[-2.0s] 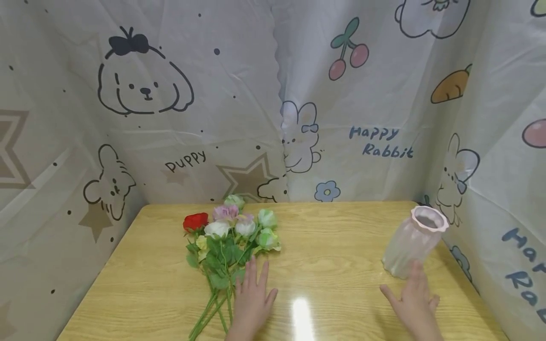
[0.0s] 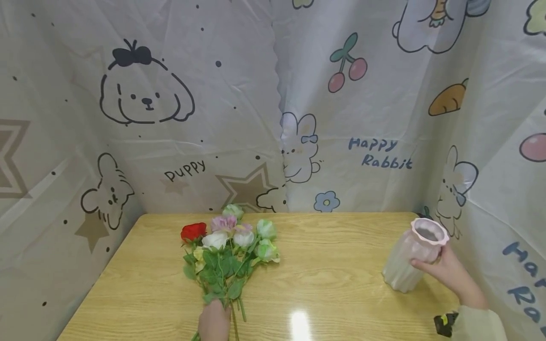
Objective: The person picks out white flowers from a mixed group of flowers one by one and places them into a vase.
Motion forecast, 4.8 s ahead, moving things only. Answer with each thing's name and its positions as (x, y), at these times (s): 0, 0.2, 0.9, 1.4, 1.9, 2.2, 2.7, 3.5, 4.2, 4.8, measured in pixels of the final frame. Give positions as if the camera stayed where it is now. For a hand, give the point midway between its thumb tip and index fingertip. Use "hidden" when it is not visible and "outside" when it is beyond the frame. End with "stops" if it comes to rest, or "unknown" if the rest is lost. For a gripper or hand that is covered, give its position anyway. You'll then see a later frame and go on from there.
pink and white ribbed vase: (414, 256) (414, 256) (414, 257) (412, 258) (402, 259) (396, 260) (385, 260) stops
white rose with leafy stem: (215, 242) (215, 242) (215, 242) (218, 233) (227, 213) (236, 193) (256, 174) (305, 123) (359, 92) (372, 67)
left hand: (224, 308) (223, 308) (222, 306) (225, 300) (232, 279) (240, 263) (256, 246) (302, 203) (345, 186) (370, 173)
right hand: (409, 240) (410, 241) (409, 245) (407, 246) (397, 246) (391, 246) (381, 245) stops

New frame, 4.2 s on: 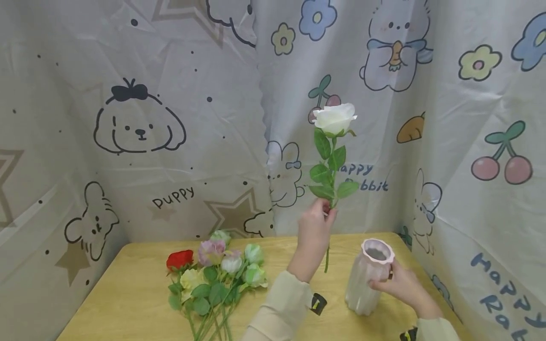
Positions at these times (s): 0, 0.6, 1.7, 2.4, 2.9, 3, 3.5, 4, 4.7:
white rose with leafy stem: (334, 124) (343, 104) (395, 162) (395, 180) (387, 200) stops
left hand: (326, 207) (347, 194) (373, 230) (368, 244) (362, 245) (359, 243) (335, 243) (316, 247) (299, 252)

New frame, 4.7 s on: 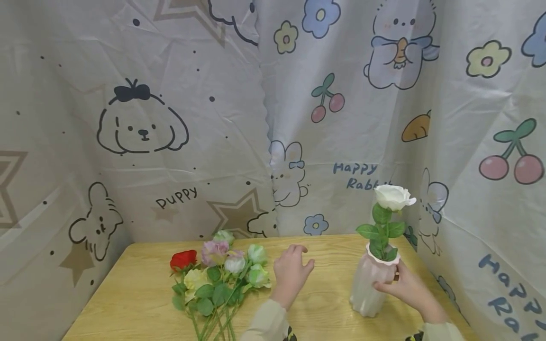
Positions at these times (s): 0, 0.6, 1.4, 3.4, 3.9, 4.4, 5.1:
white rose with leafy stem: (235, 264) (235, 264) (235, 264) hidden (230, 246) (230, 215) (231, 202)
pink flower with stem: (214, 252) (214, 252) (214, 252) (214, 252) (211, 231) (214, 203) (300, 281)
left hand: (302, 253) (280, 260) (257, 268) unknown

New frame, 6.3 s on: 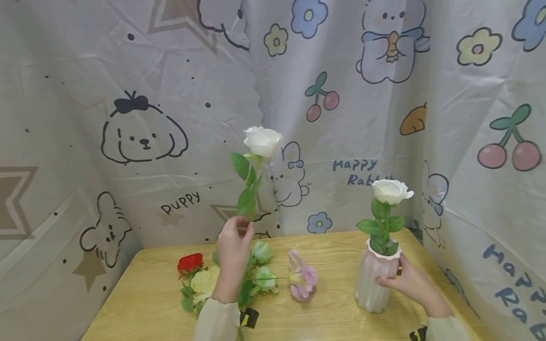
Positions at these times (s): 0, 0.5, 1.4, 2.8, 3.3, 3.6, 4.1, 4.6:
white rose with leafy stem: (262, 145) (271, 131) (302, 112) (316, 89) (306, 100) (309, 100) (344, 123) (391, 155)
left hand: (246, 221) (265, 210) (295, 197) (332, 187) (340, 184) (348, 188) (361, 204) (376, 225)

